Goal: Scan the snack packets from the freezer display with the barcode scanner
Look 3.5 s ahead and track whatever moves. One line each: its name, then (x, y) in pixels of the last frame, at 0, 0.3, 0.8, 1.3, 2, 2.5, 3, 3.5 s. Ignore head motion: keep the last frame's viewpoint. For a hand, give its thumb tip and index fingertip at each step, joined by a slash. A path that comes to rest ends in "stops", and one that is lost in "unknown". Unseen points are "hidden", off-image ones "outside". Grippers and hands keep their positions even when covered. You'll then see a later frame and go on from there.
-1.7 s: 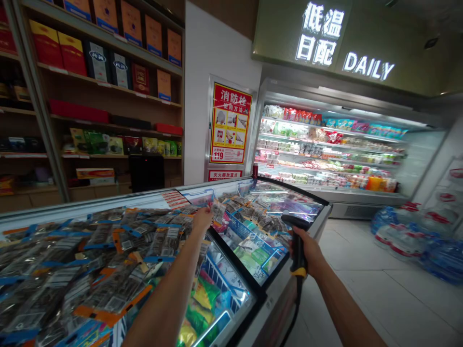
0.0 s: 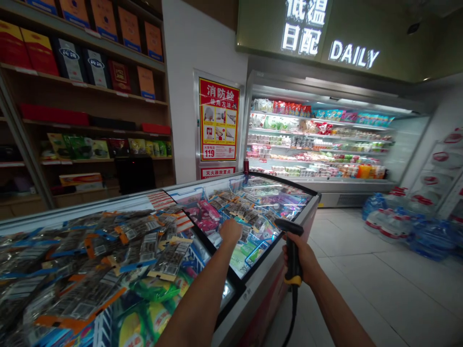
black and yellow barcode scanner: (292, 249) (278, 253) (259, 266) (255, 262) (259, 252) (256, 250) (249, 244) (265, 237)
clear snack packet with barcode: (241, 229) (231, 220) (218, 213) (216, 214) (213, 214) (212, 214) (212, 216) (199, 209)
left hand: (241, 226)/(237, 226) (232, 217)/(230, 217) (216, 209)/(215, 208) unknown
right hand: (287, 232)/(284, 237) (273, 234)/(268, 240) (251, 242)/(247, 251) (247, 239)/(243, 248) (252, 230)/(248, 239) (249, 229)/(246, 239) (243, 223)/(239, 233) (259, 220)/(256, 228)

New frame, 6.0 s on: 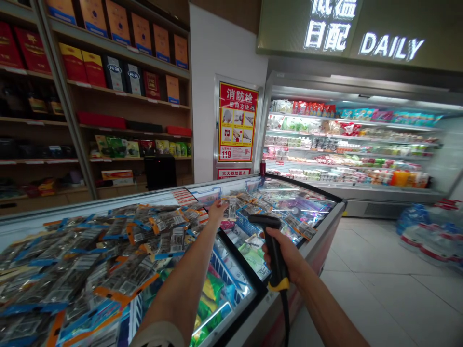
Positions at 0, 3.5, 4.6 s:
black and yellow barcode scanner: (273, 249) (276, 250) (285, 258)
clear snack packet with dark filling: (229, 207) (190, 218) (190, 218)
right hand: (267, 228)/(263, 237) (269, 228)/(265, 237) (276, 234)/(272, 242)

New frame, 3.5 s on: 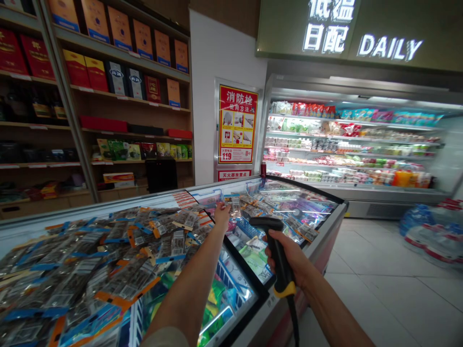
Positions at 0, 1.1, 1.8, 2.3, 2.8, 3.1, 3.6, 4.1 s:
black and yellow barcode scanner: (277, 253) (287, 260) (283, 254) (281, 251) (280, 246) (278, 245) (281, 243) (291, 239)
blue-edged snack packet: (230, 207) (230, 205) (231, 208) (231, 210) (233, 210) (233, 210) (231, 209) (171, 196)
right hand: (270, 230)/(265, 239) (277, 236)/(273, 245) (276, 233)/(271, 240) (273, 230)/(268, 237) (272, 226)/(268, 234) (271, 224)/(267, 232) (274, 223)/(269, 230) (285, 224)/(283, 229)

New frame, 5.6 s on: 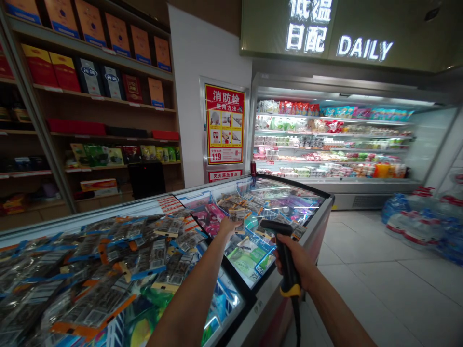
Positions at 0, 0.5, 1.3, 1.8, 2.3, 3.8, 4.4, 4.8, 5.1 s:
black and yellow barcode scanner: (284, 254) (270, 261) (273, 247) (291, 243) (311, 248) (267, 254) (266, 256) stops
tan-edged snack packet: hidden hidden (174, 207) (151, 218) (162, 220) stops
tan-edged snack packet: hidden hidden hidden hidden (265, 226) hidden hidden (223, 211) (222, 212)
right hand: (277, 233)/(273, 239) (262, 237)/(259, 245) (266, 230)/(265, 238) (285, 227)/(284, 233) (303, 231)/(303, 239) (261, 234)/(258, 243) stops

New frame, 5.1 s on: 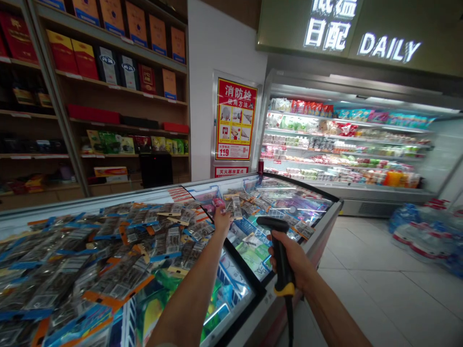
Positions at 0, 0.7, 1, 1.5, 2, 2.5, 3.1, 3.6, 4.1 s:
black and yellow barcode scanner: (279, 253) (282, 246) (282, 244) (283, 238) (281, 240) (279, 238) (282, 244) (287, 242) (316, 240)
tan-edged snack packet: (233, 206) (234, 205) (236, 206) (237, 206) (237, 205) (237, 206) (236, 205) (225, 202) (130, 209)
left hand: (231, 212)/(227, 206) (238, 217)/(236, 204) (239, 218)/(237, 204) (240, 218)/(238, 204) (240, 218)/(238, 204) (241, 219)/(239, 204) (240, 217)/(237, 203) (225, 205)/(225, 199) (158, 199)/(146, 197)
right hand: (273, 230)/(270, 239) (277, 224)/(272, 232) (277, 223)/(272, 232) (278, 217)/(273, 226) (274, 218)/(268, 227) (272, 217)/(267, 228) (274, 223)/(271, 233) (280, 225)/(277, 232) (311, 225)/(307, 230)

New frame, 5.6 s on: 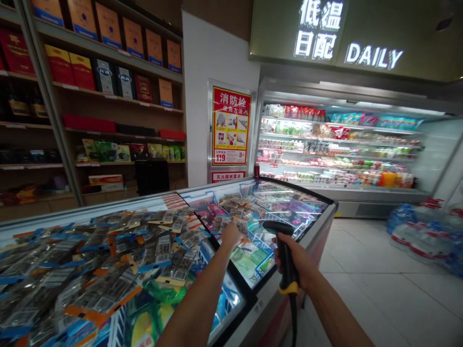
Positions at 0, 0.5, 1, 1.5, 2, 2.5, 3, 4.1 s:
black and yellow barcode scanner: (284, 254) (269, 259) (268, 258) (267, 257) (267, 259) (268, 255) (270, 255) (275, 251)
orange-edged snack packet: (242, 229) (233, 219) (233, 217) (231, 215) (231, 215) (231, 215) (224, 212) hidden
left hand: (247, 239)/(240, 227) (231, 220)/(233, 219) (230, 218)/(230, 218) (229, 217)/(230, 216) (228, 216)/(229, 216) (227, 217)/(228, 216) (220, 210)/(222, 210) (224, 229)/(222, 225)
right hand: (277, 234)/(274, 241) (263, 236)/(259, 245) (260, 236)/(258, 245) (260, 235)/(257, 244) (261, 236)/(256, 245) (263, 233)/(258, 241) (264, 233)/(259, 240) (269, 234)/(267, 241)

